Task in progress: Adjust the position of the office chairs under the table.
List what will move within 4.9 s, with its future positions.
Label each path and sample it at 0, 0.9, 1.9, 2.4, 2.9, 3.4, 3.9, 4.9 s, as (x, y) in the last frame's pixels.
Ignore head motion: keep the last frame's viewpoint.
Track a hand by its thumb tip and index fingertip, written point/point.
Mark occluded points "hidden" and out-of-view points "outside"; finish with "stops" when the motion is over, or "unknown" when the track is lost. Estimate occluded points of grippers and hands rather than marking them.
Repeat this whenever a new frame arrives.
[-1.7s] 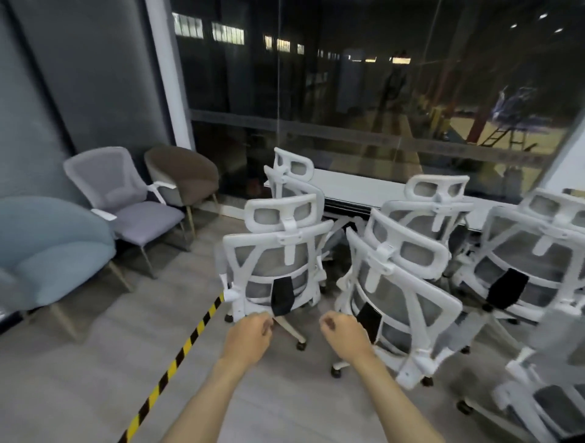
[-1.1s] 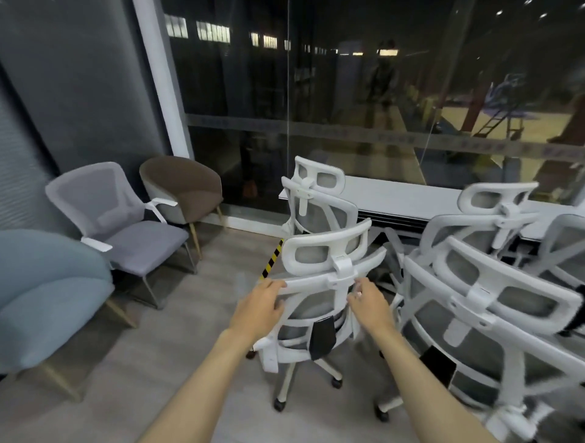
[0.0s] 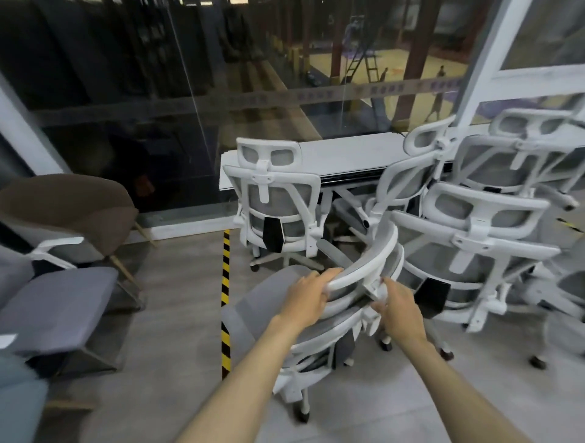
white office chair with grey mesh and headrest: (324, 329) (346, 372) stops
left hand: (320, 293)/(341, 269) (316, 418)/(329, 378) (207, 217)/(215, 217) (219, 176)/(223, 170) (232, 175)/(233, 167) (238, 180)/(237, 180) (238, 181)/(235, 182) (238, 174)/(234, 173)
right hand: (372, 304)/(382, 284) (417, 337)/(416, 314) (248, 225)/(241, 224) (258, 187)/(257, 183) (252, 172)/(271, 165) (266, 174)/(279, 167) (267, 170)/(273, 158) (265, 168)/(277, 158)

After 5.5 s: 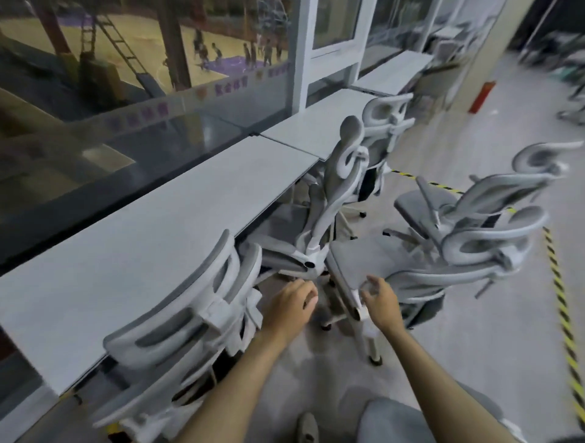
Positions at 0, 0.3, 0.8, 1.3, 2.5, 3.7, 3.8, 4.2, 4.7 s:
white office chair with grey mesh and headrest: (430, 279) (438, 259) (427, 259) (451, 285) (427, 189) stops
white office chair with grey mesh and headrest: (320, 210) (320, 210) (320, 210) (320, 210) (320, 210) (339, 187) (340, 186) (327, 189) (325, 195)
left hand: (315, 297)/(313, 298) (380, 276)/(382, 267) (421, 279)/(435, 268) (454, 295)/(479, 283) (414, 230)/(417, 223) (353, 150)/(345, 142) (347, 153)/(342, 145) (319, 164)/(321, 156) (313, 171)/(316, 163)
right hand: (363, 292)/(368, 282) (415, 274)/(421, 284) (438, 260)/(449, 268) (479, 284)/(489, 283) (441, 259)/(440, 254) (355, 166)/(358, 157) (354, 163)/(358, 155) (336, 168)/(349, 163) (330, 182)/(348, 172)

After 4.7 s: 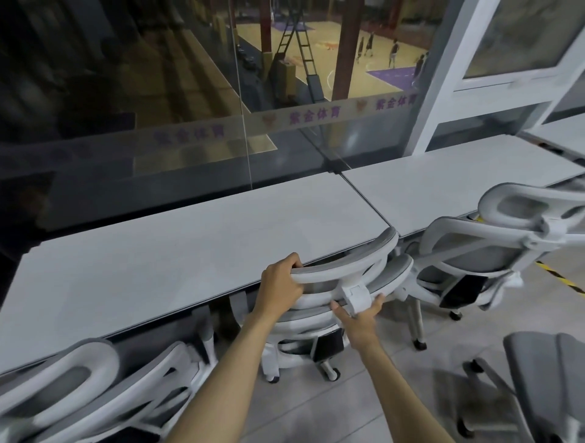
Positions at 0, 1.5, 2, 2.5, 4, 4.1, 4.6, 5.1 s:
white office chair with grey mesh and headrest: (324, 312) (398, 284) stops
left hand: (291, 286)/(299, 277) outside outside outside outside outside outside (512, 221)/(495, 220)
right hand: (330, 303)/(381, 294) outside outside outside outside outside outside (568, 224)/(582, 217)

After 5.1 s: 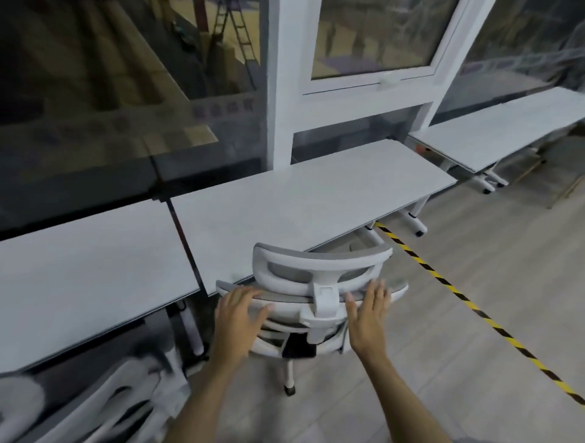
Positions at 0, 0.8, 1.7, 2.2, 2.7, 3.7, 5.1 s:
white office chair with grey mesh and headrest: (306, 311) (332, 290) (339, 288) (344, 288) (336, 289) (345, 286) (345, 286)
left hand: (270, 303)/(262, 296) (349, 280)/(321, 280) (356, 286)/(327, 286) (359, 286)/(328, 284) (354, 286)/(324, 275) (535, 329)/(525, 321) unknown
right hand: (350, 296)/(375, 280) (393, 246)/(400, 227) (399, 250)/(408, 230) (402, 251)/(408, 231) (412, 238)/(400, 215) (522, 265)/(509, 261) outside

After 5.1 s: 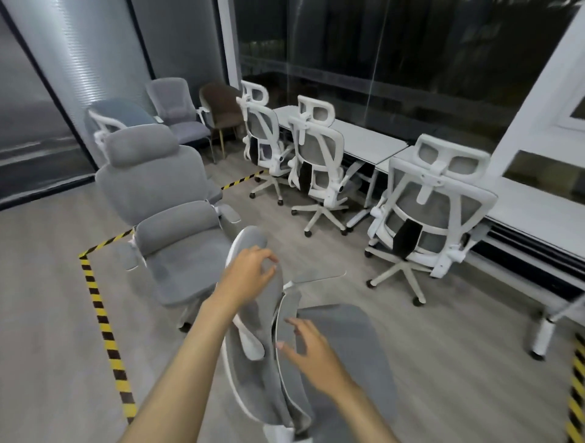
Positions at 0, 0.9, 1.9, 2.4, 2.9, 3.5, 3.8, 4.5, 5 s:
white office chair with grey mesh and headrest: (288, 352) (275, 313) (261, 279) (280, 277) (294, 272) (307, 283) (308, 284) (356, 327) (356, 327)
left hand: (270, 268)/(275, 263) (257, 244)/(257, 254) (240, 231)/(246, 227) (266, 236)/(266, 232) (278, 237)/(277, 230) (291, 247)/(289, 237) (291, 246)/(290, 238) (222, 252)/(230, 246) (103, 222)/(111, 218)
right hand: (279, 343)/(284, 321) (269, 305)/(269, 273) (300, 295)/(306, 303) (327, 291)/(331, 302) (336, 287)/(341, 300) (357, 302)/(361, 314) (357, 300)/(361, 313) (281, 319)/(290, 311) (154, 246)/(148, 246)

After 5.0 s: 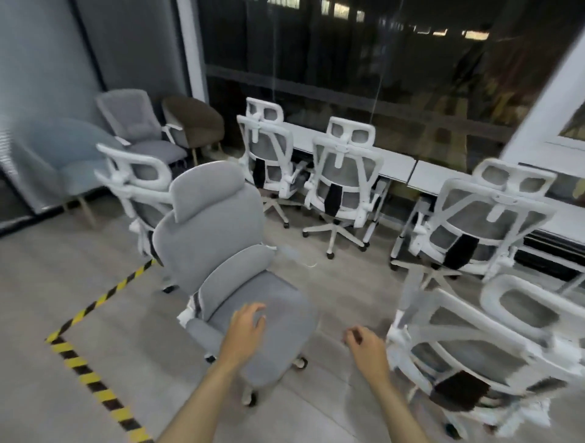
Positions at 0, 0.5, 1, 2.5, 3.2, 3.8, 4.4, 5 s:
white office chair with grey mesh and headrest: (229, 269) (229, 269) (238, 276) (240, 311) (270, 307) (285, 283) (281, 269) (281, 265)
left hand: (261, 318)/(264, 309) (166, 255)/(163, 234) (161, 243)/(161, 225) (160, 227)/(165, 218) (216, 241)/(208, 218) (258, 218)/(242, 199) (253, 201)/(236, 183) (248, 195)/(233, 178)
right hand: (348, 337)/(343, 339) (218, 267)/(213, 266) (184, 259)/(178, 257) (198, 317)/(217, 301) (248, 266)/(276, 274) (299, 243)/(318, 245) (292, 224)/(313, 225) (285, 215)/(308, 218)

